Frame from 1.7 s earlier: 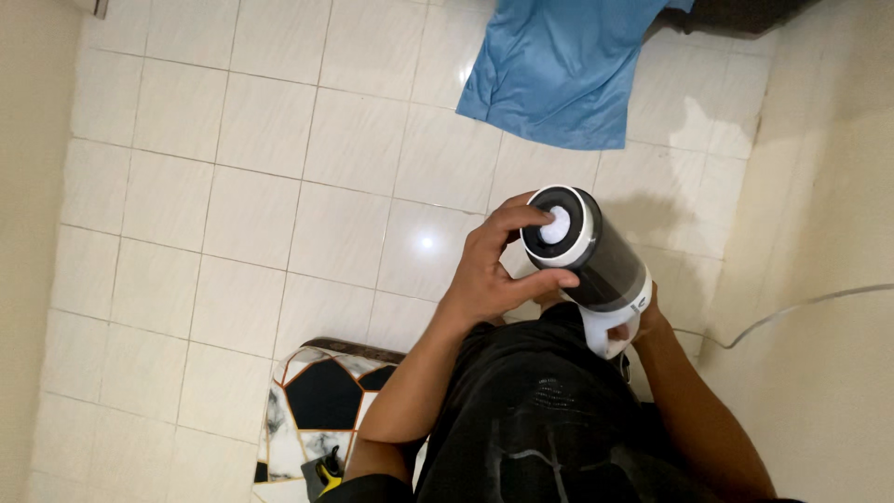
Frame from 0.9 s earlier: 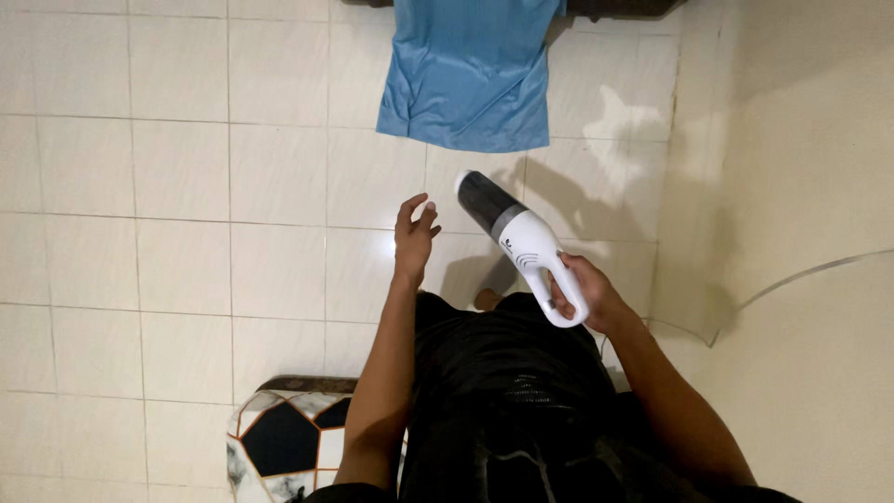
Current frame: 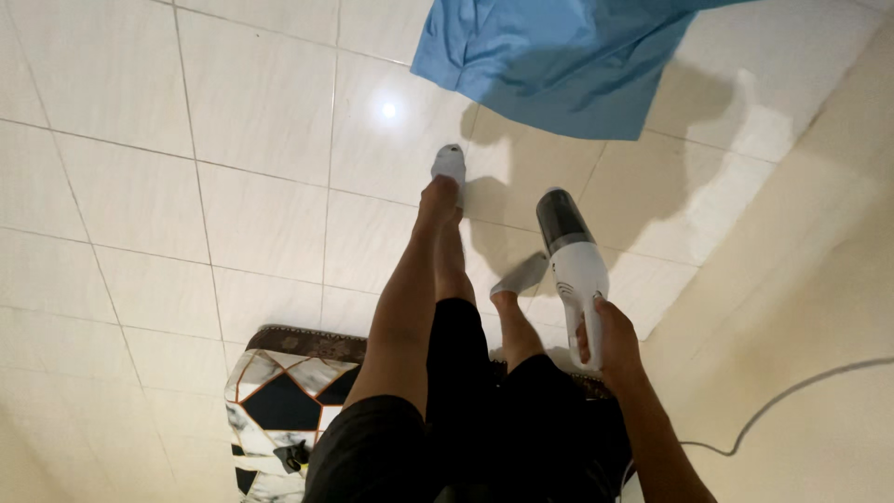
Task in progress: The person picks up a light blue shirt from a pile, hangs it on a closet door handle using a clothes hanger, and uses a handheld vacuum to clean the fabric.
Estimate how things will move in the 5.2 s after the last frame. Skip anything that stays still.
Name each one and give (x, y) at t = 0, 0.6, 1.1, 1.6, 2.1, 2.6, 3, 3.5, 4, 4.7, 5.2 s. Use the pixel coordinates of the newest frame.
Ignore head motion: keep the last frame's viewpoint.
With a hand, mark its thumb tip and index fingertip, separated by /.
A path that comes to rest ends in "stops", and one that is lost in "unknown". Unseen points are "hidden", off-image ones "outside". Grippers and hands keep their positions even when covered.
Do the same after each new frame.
white handheld vacuum: (576, 261) (516, 194) (529, 211) (538, 293) (596, 452) outside outside outside outside outside outside
light blue shirt: (552, 59) (540, 73) (532, 66) (522, 130) (636, 400) outside outside (438, 483) outside outside outside
left hand: (453, 181)/(452, 183) (441, 81)/(421, 68) (433, 129)/(427, 123) (442, 246)/(448, 238) (434, 435)/(423, 431) outside/(333, 502) (305, 500)/(282, 494) (332, 485)/(340, 470) outside outside outside
right hand: (602, 300)/(584, 324) (533, 225)/(524, 244) (544, 249)/(536, 267) (566, 346)/(558, 355) (634, 500)/(619, 494) outside outside outside outside outside outside

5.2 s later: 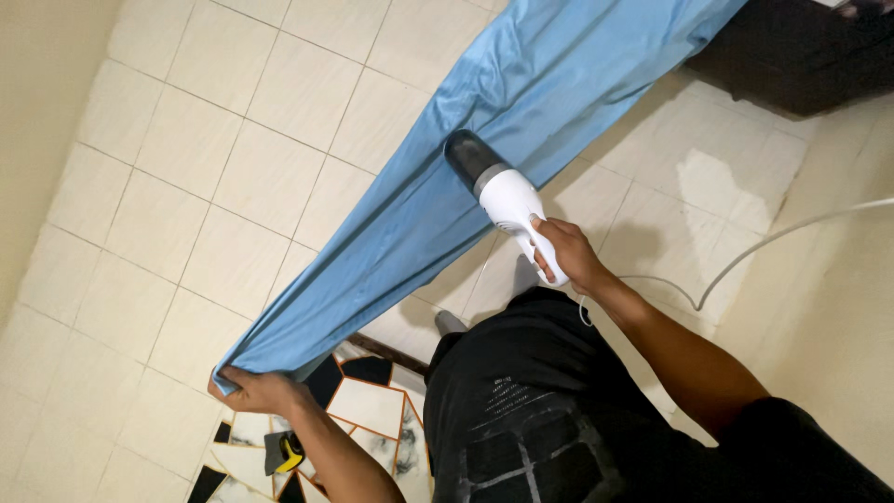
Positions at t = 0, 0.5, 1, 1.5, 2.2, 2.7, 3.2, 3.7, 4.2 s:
white handheld vacuum: (503, 193) (516, 160) (569, 100) (630, 34) outside outside (695, 39) (593, 150) (510, 244)
light blue shirt: (510, 119) (519, 91) (482, 126) (489, 133) (508, 126) (515, 128) (505, 136) (474, 164) (443, 203)
left hand: (222, 372)/(226, 366) (218, 384)/(221, 376) (205, 400)/(210, 391) (199, 415)/(201, 408) (200, 417)/(205, 414) (212, 414)/(213, 410) (226, 382)/(223, 376) (243, 374)/(237, 367) (266, 362)/(264, 349)
right hand: (536, 219)/(531, 245) (552, 184)/(546, 210) (603, 129)/(592, 159) (662, 70)/(647, 101) outside/(726, 7) outside/(730, 8) (715, 72)/(695, 102) (616, 177)/(604, 201) (536, 268)/(530, 291)

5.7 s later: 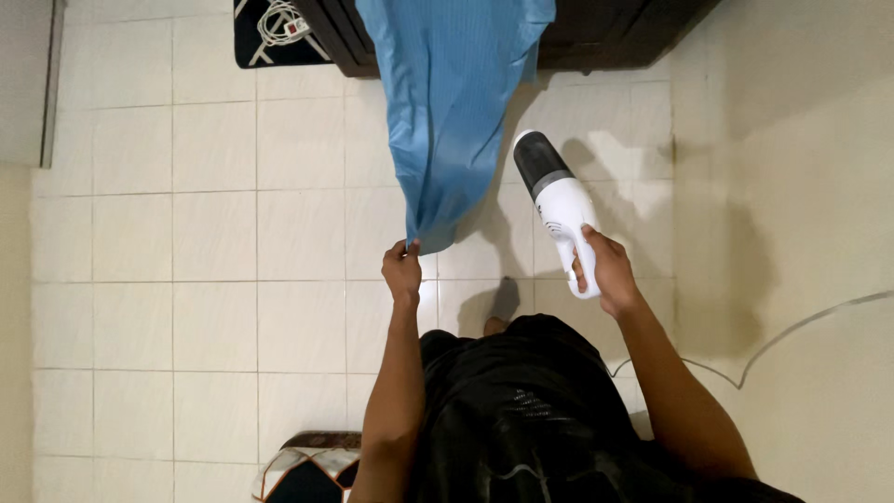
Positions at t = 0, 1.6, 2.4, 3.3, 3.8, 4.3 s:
white handheld vacuum: (559, 200) (561, 104) (613, 176) (681, 257) (628, 163) (531, 48)
light blue shirt: (450, 98) outside outside outside outside outside
dark wardrobe door with mirror: (615, 28) hidden outside (732, 8) (794, 6) (794, 6)
right hand: (587, 227)/(575, 252) (569, 145)/(543, 165) (620, 220)/(592, 237) (678, 300)/(644, 307) (637, 208)/(610, 224) (521, 106)/(521, 118)

